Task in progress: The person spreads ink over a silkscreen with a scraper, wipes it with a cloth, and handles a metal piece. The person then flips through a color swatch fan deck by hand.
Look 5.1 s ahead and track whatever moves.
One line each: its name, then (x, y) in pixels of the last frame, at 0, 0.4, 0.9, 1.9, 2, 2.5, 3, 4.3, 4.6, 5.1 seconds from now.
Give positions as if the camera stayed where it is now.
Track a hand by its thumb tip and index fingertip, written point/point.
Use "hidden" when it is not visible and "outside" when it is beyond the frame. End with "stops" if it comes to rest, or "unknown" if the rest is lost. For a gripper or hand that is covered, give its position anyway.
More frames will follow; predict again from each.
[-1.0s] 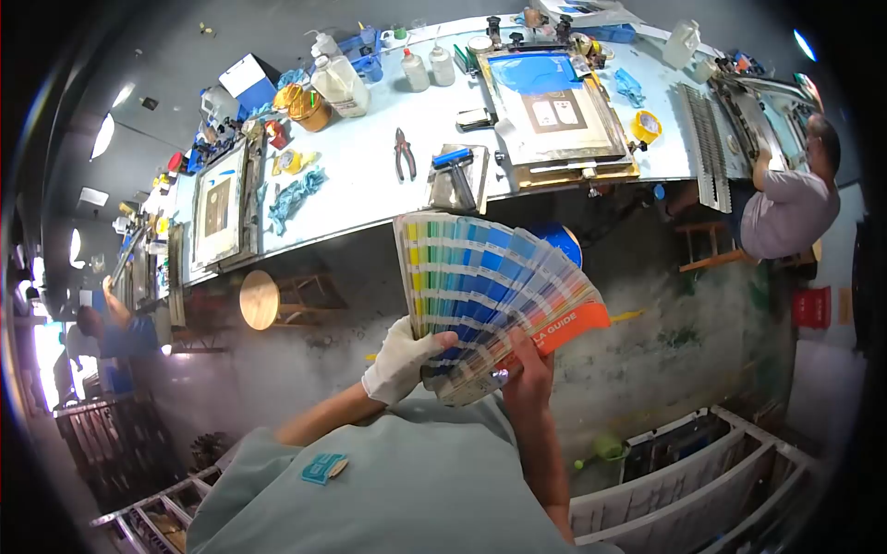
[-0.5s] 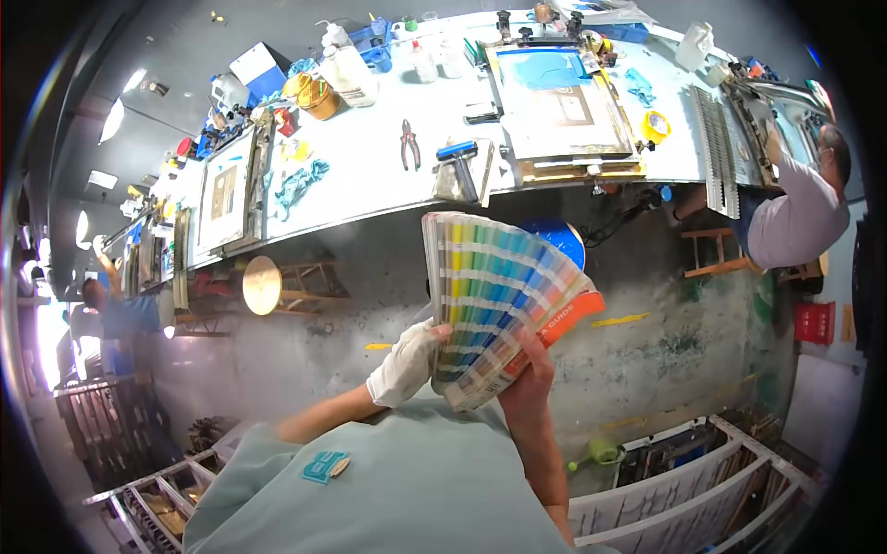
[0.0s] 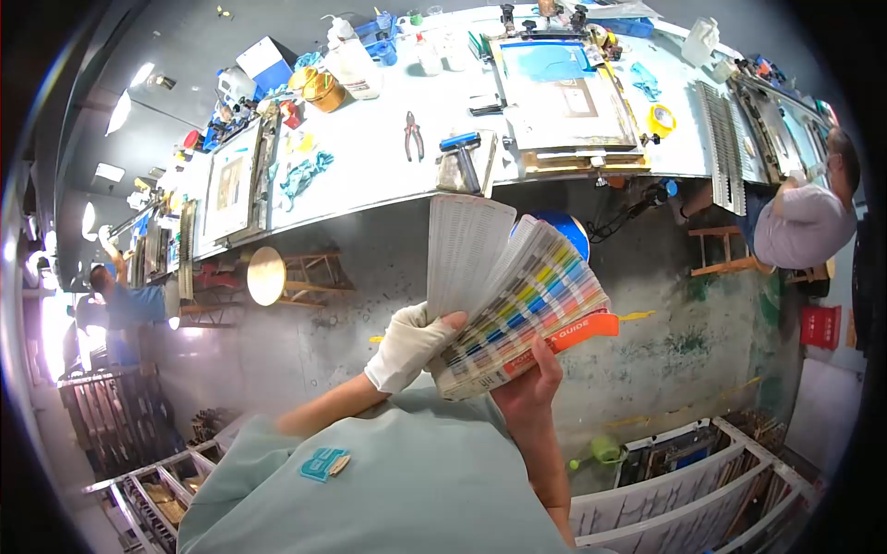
color swatch fan deck: (507, 296) (511, 299) (509, 304) (507, 296) (506, 297) (507, 300) (503, 306) (504, 314) stops
left hand: (462, 316)/(465, 312) (450, 313)/(464, 310) (453, 316)/(466, 316) (458, 314)/(464, 316) (457, 312)/(465, 316) (443, 311)/(461, 320) (442, 313)/(458, 323) (457, 327)/(460, 323) (465, 330)/(466, 327) (455, 323)/(468, 325)

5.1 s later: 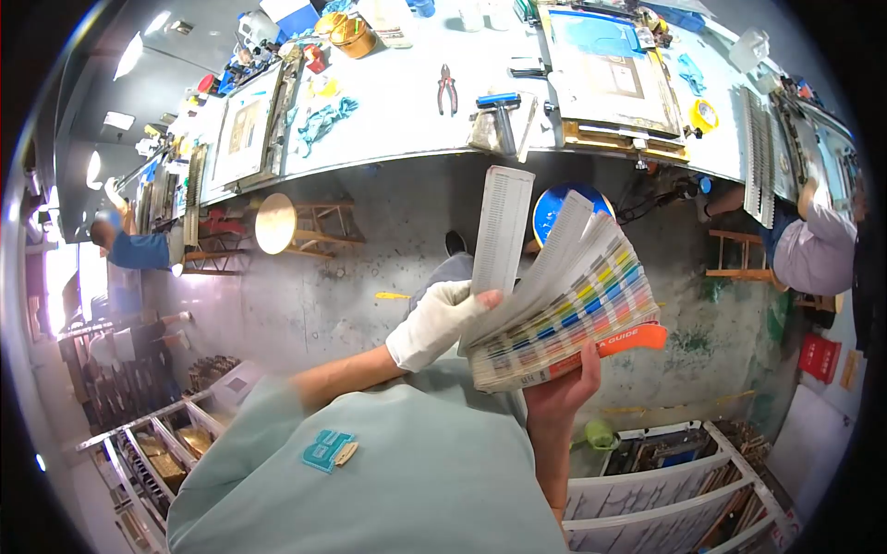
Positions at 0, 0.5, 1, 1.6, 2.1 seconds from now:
color swatch fan deck: (554, 295) (556, 330) (558, 327) (555, 290) (548, 289)
right hand: (597, 345)/(571, 305) (618, 341)/(581, 289) (614, 339)/(584, 290) (598, 347)/(571, 299) (593, 340)/(573, 299)

